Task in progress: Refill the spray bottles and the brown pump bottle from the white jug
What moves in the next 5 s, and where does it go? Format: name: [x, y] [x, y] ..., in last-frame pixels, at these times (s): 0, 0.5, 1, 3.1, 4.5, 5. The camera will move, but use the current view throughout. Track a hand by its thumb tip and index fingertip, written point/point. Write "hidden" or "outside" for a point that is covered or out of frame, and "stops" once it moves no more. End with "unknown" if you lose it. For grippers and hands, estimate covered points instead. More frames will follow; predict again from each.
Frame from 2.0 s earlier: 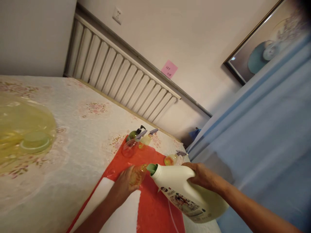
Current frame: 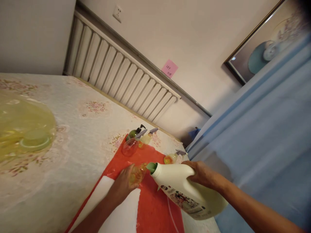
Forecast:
white detergent jug: [187, 190] [187, 191] [187, 191] [163, 160] [143, 160] [143, 160]
clear yellow spray bottle: [137, 174] [137, 174] [137, 174] [128, 163] [152, 214] [155, 217]
grey and pale green spray head with tube: hidden hidden hidden [169, 189] [166, 183] [183, 189]
left hand: [136, 183]/[134, 164] [136, 183]/[134, 164] [136, 183]/[134, 164] [132, 167]/[124, 155] [149, 227]/[150, 199] [154, 230]/[153, 201]
right hand: [193, 179]/[184, 173] [192, 179]/[184, 174] [192, 178]/[183, 173] [176, 163]/[176, 156] [168, 186]/[168, 189] unknown

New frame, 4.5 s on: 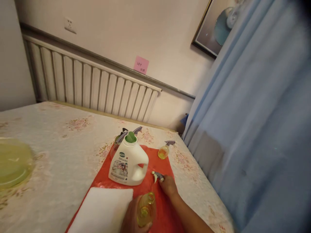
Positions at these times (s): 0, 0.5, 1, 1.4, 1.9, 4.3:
clear yellow spray bottle: [145, 209] [147, 212] [147, 211] [148, 211] [147, 211] [147, 216]
grey and pale green spray head with tube: [158, 177] [170, 178] [188, 179] [192, 181] [191, 181] [160, 204]

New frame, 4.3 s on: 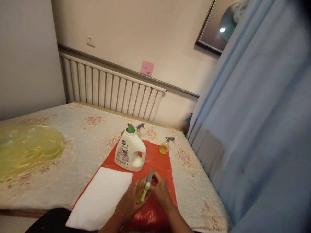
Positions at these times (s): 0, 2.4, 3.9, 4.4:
grey and pale green spray head with tube: [149, 181] [150, 174] stops

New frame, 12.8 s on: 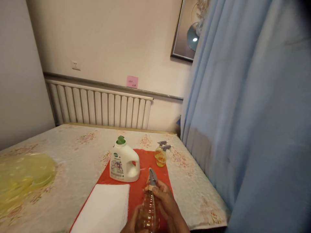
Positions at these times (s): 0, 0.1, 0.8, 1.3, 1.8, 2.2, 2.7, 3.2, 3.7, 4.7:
white detergent jug: [124, 162] [124, 162] [124, 162] [124, 162] [124, 162] [124, 162] [124, 162] [124, 162] [122, 164] [126, 150]
clear ribbed spray bottle: [147, 212] [148, 212] [147, 210] [145, 213] [138, 212] [132, 198] [134, 194] [136, 190] stops
grey and pink spray head with tube: [152, 178] [153, 177] [156, 176] [163, 173] [185, 165] [166, 169] [149, 168] [147, 165] hidden hidden
left hand: [151, 229]/[152, 208] [151, 226]/[149, 203] [155, 222]/[151, 198] [152, 225]/[148, 201] [143, 219]/[138, 200] [135, 203]/[130, 190] unknown
right hand: [152, 187]/[150, 185] [153, 185]/[151, 184] [153, 183]/[153, 180] [159, 178]/[159, 174] [180, 167]/[182, 161] [164, 172]/[165, 171] [149, 167]/[148, 168] [143, 159]/[144, 159] [128, 165]/[130, 160] [130, 149]/[133, 145]

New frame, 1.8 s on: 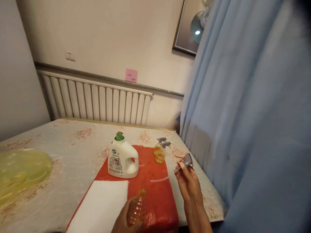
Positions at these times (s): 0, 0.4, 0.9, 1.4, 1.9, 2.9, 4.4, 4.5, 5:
white detergent jug: [122, 159] [122, 159] [122, 159] [122, 159] [121, 161] [125, 146] [162, 191] stops
clear ribbed spray bottle: [137, 209] [131, 195] [133, 190] [135, 186] [134, 187] [133, 188] [135, 190] stops
grey and pink spray head with tube: [186, 162] [166, 166] [148, 164] [146, 162] hidden hidden [134, 160] stops
left hand: [143, 217]/[137, 197] [134, 201]/[129, 187] unknown
right hand: [182, 166]/[183, 159] [164, 170]/[164, 169] [148, 163]/[147, 165] [142, 156]/[143, 155] [126, 161]/[129, 157] [129, 145]/[132, 141] [165, 192]/[164, 183] [164, 192]/[163, 183] [162, 192]/[164, 186]

